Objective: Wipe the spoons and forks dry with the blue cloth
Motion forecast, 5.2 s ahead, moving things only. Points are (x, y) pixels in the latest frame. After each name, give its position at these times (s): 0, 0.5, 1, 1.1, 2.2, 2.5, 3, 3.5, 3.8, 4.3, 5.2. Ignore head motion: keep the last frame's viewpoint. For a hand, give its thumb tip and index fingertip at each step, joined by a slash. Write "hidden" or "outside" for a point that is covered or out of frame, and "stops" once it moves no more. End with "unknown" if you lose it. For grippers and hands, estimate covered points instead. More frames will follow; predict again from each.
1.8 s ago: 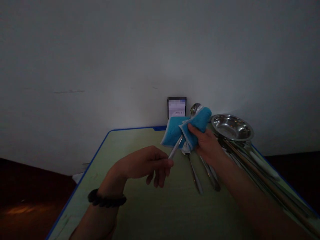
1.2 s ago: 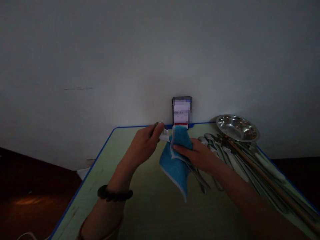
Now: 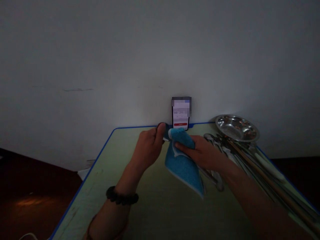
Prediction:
blue cloth: (183, 160) (190, 168) (183, 162) (186, 164) (199, 167) (198, 166) (219, 151) (233, 132) (249, 125) (264, 121) (259, 123)
long steel spoon with round bowl: (184, 152) (161, 139) (184, 151) (168, 140) (198, 155) (181, 145) (154, 140) (183, 180) (182, 170) (184, 165) (184, 165)
left hand: (166, 126)/(166, 141) (133, 115)/(141, 128) (160, 123)/(162, 139) (145, 117)/(153, 129) (176, 156)/(179, 133) (160, 140)/(161, 122) (125, 119)/(129, 111) (184, 146)/(179, 154) (183, 141)/(177, 144) (218, 155)/(211, 141) (227, 168)/(218, 141)
right hand: (177, 145)/(181, 153) (180, 152)/(188, 161) (177, 146)/(182, 156) (178, 149)/(182, 158) (187, 151)/(185, 155) (186, 151)/(184, 155) (213, 138)/(209, 141) (234, 119)/(229, 127) (253, 115)/(247, 122) (268, 111)/(263, 119) (263, 112)/(254, 120)

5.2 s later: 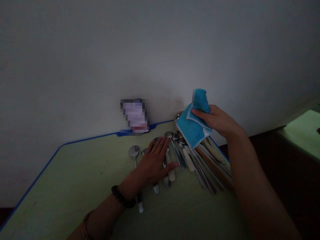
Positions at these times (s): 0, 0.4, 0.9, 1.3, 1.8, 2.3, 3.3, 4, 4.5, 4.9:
blue cloth: (194, 120) (193, 120) (199, 120) (197, 121) (204, 121) (209, 118) stops
fork with cream handle: (169, 165) (172, 165) (166, 166) (164, 165) stops
second fork with cream handle: (187, 157) (187, 157) (186, 158) (181, 162) (182, 156) stops
steel table knife: hidden hidden hidden (192, 162) (193, 162) (192, 162) hidden hidden (187, 166) (185, 166)
wooden chopsticks: (209, 165) (209, 165) (209, 165) (209, 165) (209, 165) (211, 163) (206, 176) (202, 170) (199, 167) (199, 167)
left hand: (176, 166)/(170, 141) (183, 163)/(168, 139) (190, 165)/(188, 147) (185, 169)/(183, 151) (198, 173)/(198, 155) (211, 177)/(210, 157) (204, 181)/(203, 161) unknown
right hand: (193, 110)/(193, 117) (191, 111)/(191, 118) (196, 111)/(197, 118) (194, 113)/(194, 117) (200, 112)/(202, 119) (205, 111)/(208, 118) (203, 111)/(206, 119) stops

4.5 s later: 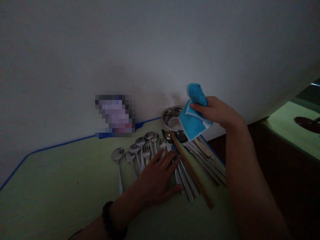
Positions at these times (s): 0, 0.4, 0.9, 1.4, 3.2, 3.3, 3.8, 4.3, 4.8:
blue cloth: (195, 114) (194, 115) (192, 116) (192, 116) (114, 168) (103, 174) (93, 176) (88, 183) (70, 194)
steel table knife: (175, 167) (173, 167) (169, 168) stops
left hand: (184, 191)/(183, 159) (180, 195)/(179, 160) (174, 185)/(172, 158) (173, 185)/(171, 158) (56, 195)/(73, 165) (25, 208)/(55, 191) (39, 183)/(33, 165) (77, 196)/(75, 173) (103, 184)/(96, 165)
right hand: (190, 106)/(194, 113) (189, 107)/(192, 114) (187, 109)/(191, 115) (187, 108)/(191, 116) (90, 170)/(100, 154) (87, 184)/(97, 163) (67, 218)/(77, 217) (120, 178)/(118, 173) (155, 148)/(155, 146)

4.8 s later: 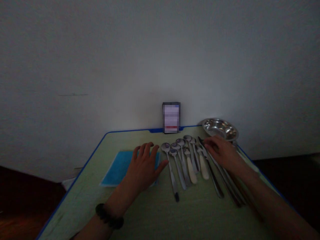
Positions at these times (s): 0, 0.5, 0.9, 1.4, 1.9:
left hand: (167, 162)/(159, 147) (250, 176)/(243, 158) (251, 178)/(244, 160) (250, 179)/(237, 159) (248, 178)/(238, 159)
right hand: (206, 145)/(204, 144) (241, 146)/(240, 146) (239, 148)/(239, 142) (241, 153)/(241, 149) (242, 152)/(241, 149)

